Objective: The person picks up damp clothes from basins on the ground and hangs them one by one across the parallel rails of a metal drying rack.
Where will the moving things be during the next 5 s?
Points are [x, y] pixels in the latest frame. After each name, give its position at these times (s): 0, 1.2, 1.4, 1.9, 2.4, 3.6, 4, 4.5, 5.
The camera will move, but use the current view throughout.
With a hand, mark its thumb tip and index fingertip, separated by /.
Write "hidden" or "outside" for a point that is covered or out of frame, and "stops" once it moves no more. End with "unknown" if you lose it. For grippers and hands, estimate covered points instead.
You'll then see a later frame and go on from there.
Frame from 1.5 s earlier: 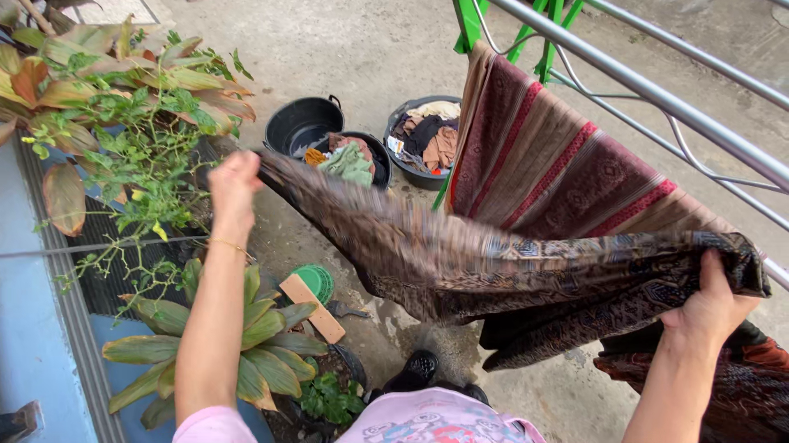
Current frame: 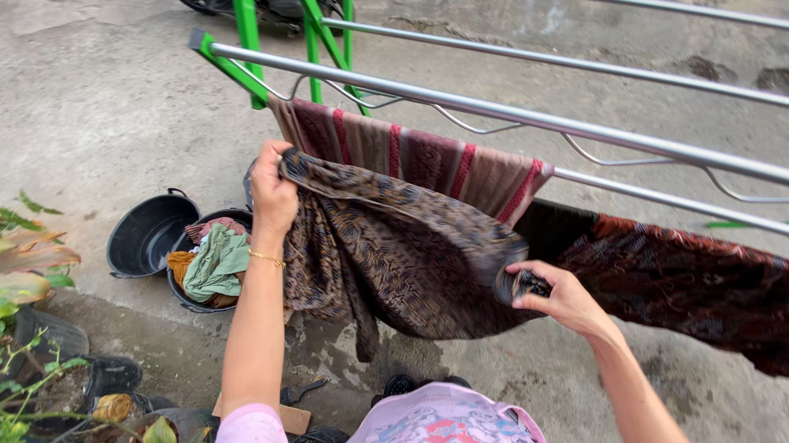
dark brown patterned batik cloth: [394, 252] [561, 337] [603, 316] [593, 300] [591, 276] [607, 234] [601, 262] [671, 303] [648, 297]
left hand: [296, 164]/[295, 157] [530, 225]/[536, 198] [603, 282]/[626, 238] [632, 272]/[637, 274] [560, 189]/[572, 175] [507, 137]/[510, 109] [459, 171]/[451, 159] [464, 220]/[457, 220] [464, 247]/[448, 247]
right hand: [538, 284]/[536, 259] [729, 316]/[739, 306] [655, 288]/[687, 269] [617, 345]/[660, 306] [731, 351]/[732, 343] outside outside outside outside

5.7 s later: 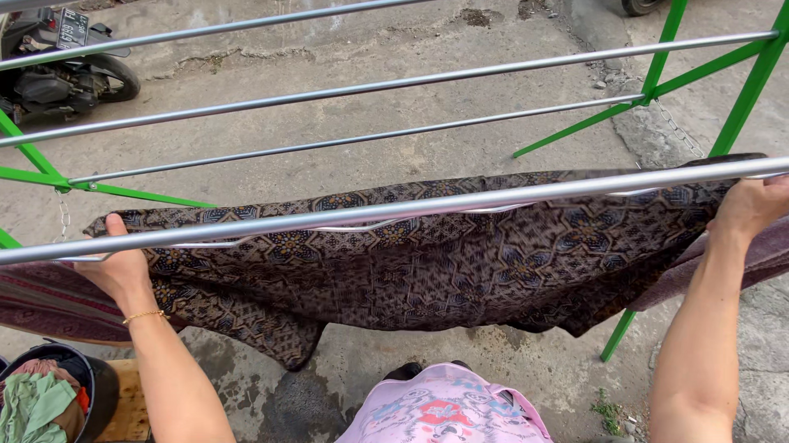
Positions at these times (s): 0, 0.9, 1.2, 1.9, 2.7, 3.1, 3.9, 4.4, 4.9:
dark brown patterned batik cloth: [432, 261] [445, 244] [494, 247] [575, 236] [550, 250] [527, 265] [469, 258] [473, 265] [482, 259]
left hand: [117, 223]/[114, 241] [187, 231]/[184, 243] [237, 217]/[234, 236] [324, 225]/[308, 234] [300, 236]/[305, 240] [302, 265]/[284, 268] [324, 290]/[314, 297] [381, 300]/[382, 314] [361, 319]/[349, 317]
right hand: [748, 175]/[740, 175] [741, 157]/[736, 160] outside outside [726, 191]/[732, 184] [691, 235]/[697, 226] [590, 245]/[620, 219] [522, 297]/[529, 299] [527, 291]/[521, 287]

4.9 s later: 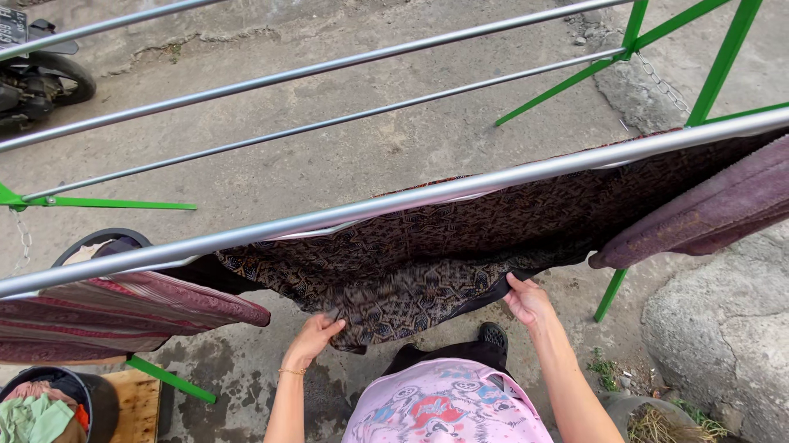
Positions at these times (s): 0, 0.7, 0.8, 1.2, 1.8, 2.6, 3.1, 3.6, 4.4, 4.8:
dark brown patterned batik cloth: [462, 246] [472, 222] [474, 224] [474, 233] [478, 239] [486, 243] [468, 244] [467, 237] [469, 232] [474, 237]
left hand: [346, 322]/[334, 320] [453, 284]/[453, 272] [450, 284]/[452, 278] [456, 279]/[455, 290] [447, 287]/[445, 284] [433, 298]/[419, 300] [372, 309]/[365, 304] [309, 311]/[309, 298] [319, 338]/[301, 314] [269, 361]/[239, 364]
right hand: [511, 274]/[505, 270] [517, 271]/[509, 278] [506, 275]/[502, 281] [490, 284]/[501, 273] [505, 291]/[502, 290] [534, 280]/[542, 266] [565, 270]/[559, 250] [562, 279]/[562, 265] [621, 251]/[619, 230] [597, 257]/[649, 244]

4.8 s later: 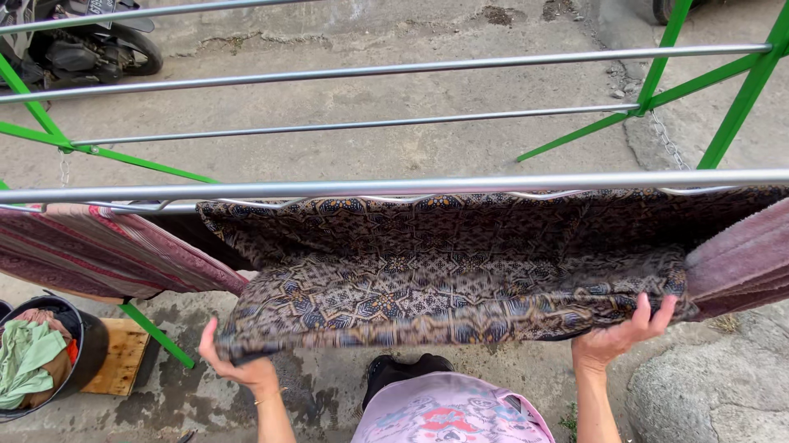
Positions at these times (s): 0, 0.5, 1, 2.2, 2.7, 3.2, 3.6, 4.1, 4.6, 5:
dark brown patterned batik cloth: [462, 256] [459, 247] [461, 258] [468, 257] [475, 263] [476, 263] [464, 270] [467, 264] [471, 268] [475, 264]
left hand: [246, 332]/[217, 328] [265, 326]/[239, 307] [280, 339]/[276, 314] [246, 229]/[245, 229] [284, 236]/[284, 242] [294, 240]/[295, 230] [273, 244]/[271, 259] [260, 238]/[266, 240] [301, 258]/[298, 250] [321, 295]/[305, 306]
right hand: [583, 302]/[637, 299] [594, 292]/[608, 269] [586, 297]/[579, 290] [450, 233]/[447, 229] [445, 224]/[455, 216] [466, 205]/[478, 204] [445, 245]/[456, 244] [473, 221]/[478, 217] [469, 235]/[476, 222] [468, 235]/[470, 223]

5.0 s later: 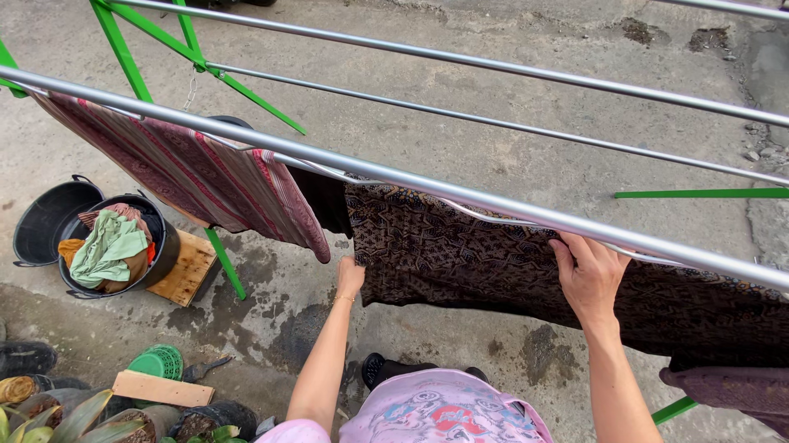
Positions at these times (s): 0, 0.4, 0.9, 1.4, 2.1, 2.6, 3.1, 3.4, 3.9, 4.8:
dark brown patterned batik cloth: [542, 273] [540, 280] [549, 279] [547, 286] [542, 277] [542, 275] [543, 269] [550, 266] [541, 262] [504, 245]
left hand: [375, 255]/[357, 260] [366, 255]/[358, 259] [386, 258]/[393, 267] [416, 273]/[416, 254] [428, 284]/[424, 275] [421, 274]/[421, 266] [445, 285]/[430, 266] [409, 295]/[404, 274] [406, 317]/[421, 299] [328, 267]/[352, 244]
right hand: [553, 242]/[560, 232] [551, 240]/[557, 228] [473, 295]/[488, 283] [465, 281]/[461, 287] [442, 298]/[452, 286] [452, 295]/[456, 278] [456, 294]/[452, 293] [498, 268]/[494, 268] [459, 299]/[450, 282] [585, 333]/[607, 311]

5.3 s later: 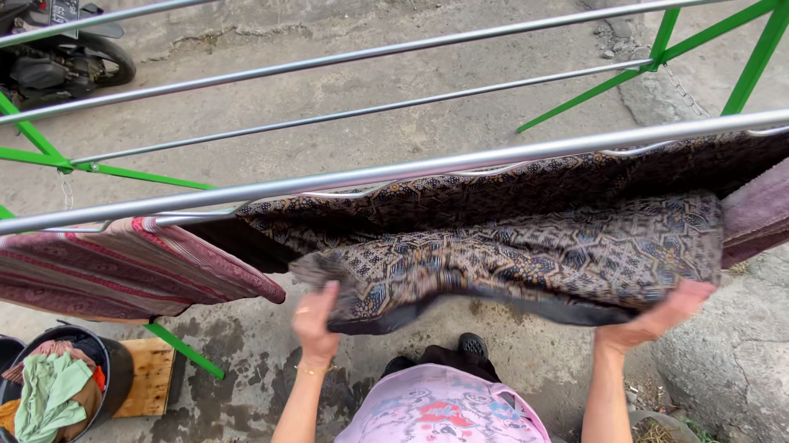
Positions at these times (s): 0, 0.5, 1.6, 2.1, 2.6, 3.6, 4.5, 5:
dark brown patterned batik cloth: [499, 228] [497, 232] [489, 240] [494, 242] [504, 246] [501, 240] [524, 230] [508, 215]
left hand: [333, 316]/[334, 281] [292, 285]/[302, 278] [312, 325]/[313, 307] [288, 302]/[301, 281] [303, 323]/[313, 298] [377, 336]/[395, 317] [398, 370]/[380, 353] [355, 373]/[342, 360]
right hand: [620, 286]/[675, 276] [653, 302]/[651, 296] [656, 299]/[650, 298] [675, 307]/[671, 295] [687, 317]/[704, 311] [503, 348]/[499, 329] [503, 317]/[495, 307] [437, 314]/[430, 312]

